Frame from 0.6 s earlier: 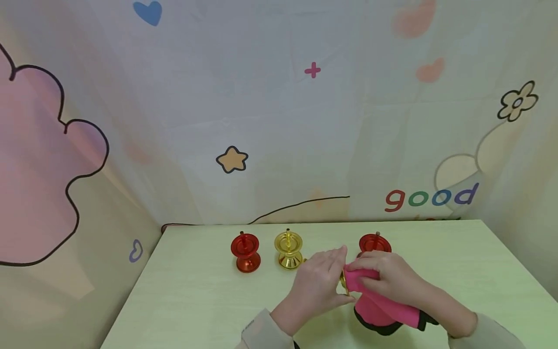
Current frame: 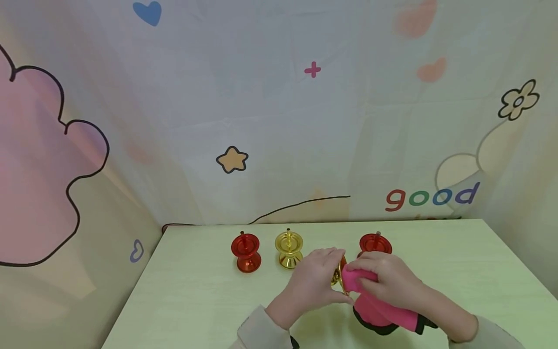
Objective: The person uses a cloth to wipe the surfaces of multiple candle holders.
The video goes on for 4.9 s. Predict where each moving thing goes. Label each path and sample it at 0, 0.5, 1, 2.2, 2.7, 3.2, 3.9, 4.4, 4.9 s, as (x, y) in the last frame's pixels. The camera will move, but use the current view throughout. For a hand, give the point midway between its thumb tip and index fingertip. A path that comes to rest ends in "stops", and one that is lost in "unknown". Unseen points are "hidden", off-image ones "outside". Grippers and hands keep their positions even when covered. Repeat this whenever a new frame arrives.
pink cloth with black trim: (380, 305) (381, 307) (382, 309) (374, 307) (373, 310) (366, 308) (364, 310) (375, 290) (369, 294)
gold candle holder: (337, 275) (333, 279) (335, 280) (329, 283) (328, 284) (329, 282) (327, 283) (324, 279) (328, 277)
left hand: (348, 270) (348, 270) (348, 273) (343, 274) (340, 272) (340, 277) (340, 278) (333, 268) (339, 264)
right hand: (350, 268) (346, 276) (348, 273) (341, 274) (342, 277) (339, 270) (339, 270) (356, 242) (348, 249)

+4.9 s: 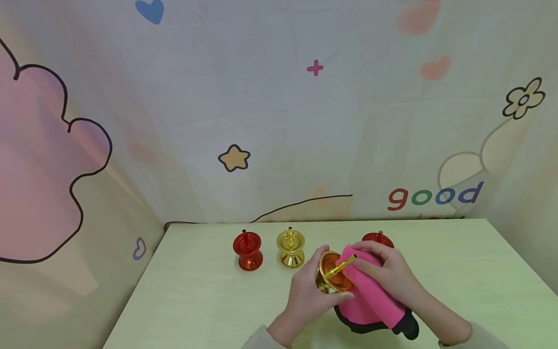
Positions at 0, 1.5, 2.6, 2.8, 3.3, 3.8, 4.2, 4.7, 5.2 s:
pink cloth with black trim: (371, 293) (378, 310) (376, 308) (381, 310) (378, 304) (385, 311) (379, 307) (381, 309) (383, 310)
gold candle holder: (330, 276) (338, 290) (337, 282) (337, 285) (339, 279) (340, 290) (337, 279) (337, 284) (338, 287)
left hand: (340, 263) (338, 265) (345, 267) (349, 273) (340, 264) (345, 270) (337, 262) (334, 259) (346, 275)
right hand: (350, 248) (350, 260) (351, 255) (350, 259) (353, 253) (352, 261) (352, 255) (351, 259) (350, 262)

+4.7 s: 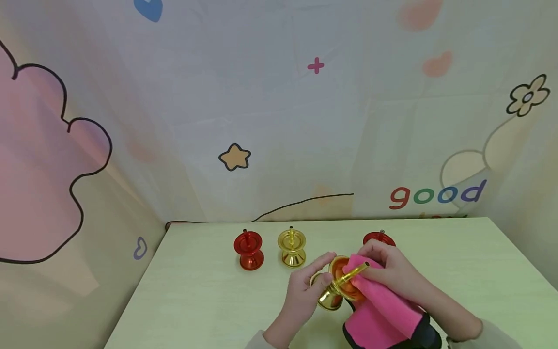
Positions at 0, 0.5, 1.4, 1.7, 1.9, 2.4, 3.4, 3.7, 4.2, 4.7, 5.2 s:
pink cloth with black trim: (383, 309) (385, 311) (385, 312) (381, 298) (369, 276) (356, 292) (360, 302) (361, 303) (364, 302) (365, 298) (370, 302)
gold candle holder: (338, 284) (339, 287) (340, 289) (341, 301) (330, 290) (322, 270) (331, 282) (333, 284) (336, 284) (338, 276) (337, 282)
left hand: (335, 258) (348, 275) (349, 276) (344, 275) (328, 263) (317, 249) (324, 255) (327, 252) (326, 252) (329, 251) (330, 252)
right hand: (352, 258) (352, 262) (352, 261) (356, 254) (364, 245) (353, 260) (348, 263) (350, 264) (356, 264) (358, 260) (359, 261)

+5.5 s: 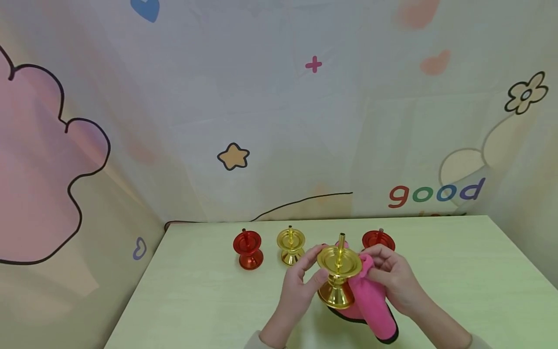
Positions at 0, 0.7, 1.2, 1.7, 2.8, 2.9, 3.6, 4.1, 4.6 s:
pink cloth with black trim: (367, 295) (367, 293) (368, 297) (368, 292) (376, 289) (378, 289) (397, 284) (419, 291) (423, 297)
gold candle holder: (337, 274) (337, 274) (337, 278) (339, 269) (345, 267) (346, 268) (343, 246) (336, 239) (336, 245)
left hand: (326, 249) (327, 246) (329, 246) (334, 246) (341, 246) (342, 247) (339, 229) (336, 225) (336, 230)
right hand: (359, 257) (358, 256) (359, 258) (361, 253) (366, 254) (368, 255) (395, 248) (419, 255) (426, 263)

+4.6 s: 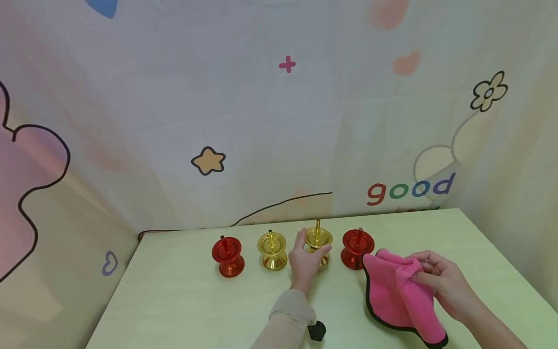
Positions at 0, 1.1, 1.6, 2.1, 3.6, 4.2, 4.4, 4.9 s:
pink cloth with black trim: (402, 294) (402, 295) (417, 289) (423, 290) (416, 272) (407, 284) stops
red candle holder: (357, 248) (357, 248) (357, 248) (361, 247) (383, 264) (378, 268) (376, 270) (369, 269)
left hand: (317, 231) (322, 233) (353, 233) (356, 235) (377, 251) (379, 255) (380, 257) (378, 260)
right hand: (403, 260) (404, 260) (420, 254) (428, 254) (413, 235) (390, 244) (393, 245) (395, 242)

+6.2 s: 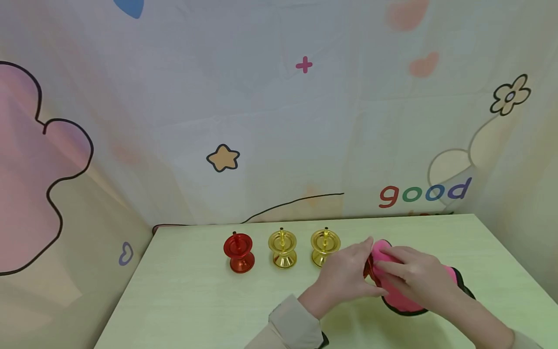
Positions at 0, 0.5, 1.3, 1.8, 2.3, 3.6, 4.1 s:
pink cloth with black trim: (405, 287) (408, 305) (403, 308) (398, 311) (395, 310) (391, 309) (388, 308)
red candle holder: (370, 269) (369, 275) (362, 275) (355, 279) (350, 278) stops
left hand: (377, 258) (380, 267) (375, 270) (364, 272) (362, 272) (359, 273) (359, 276)
right hand: (375, 266) (374, 265) (372, 263) (363, 270) (358, 269) stops

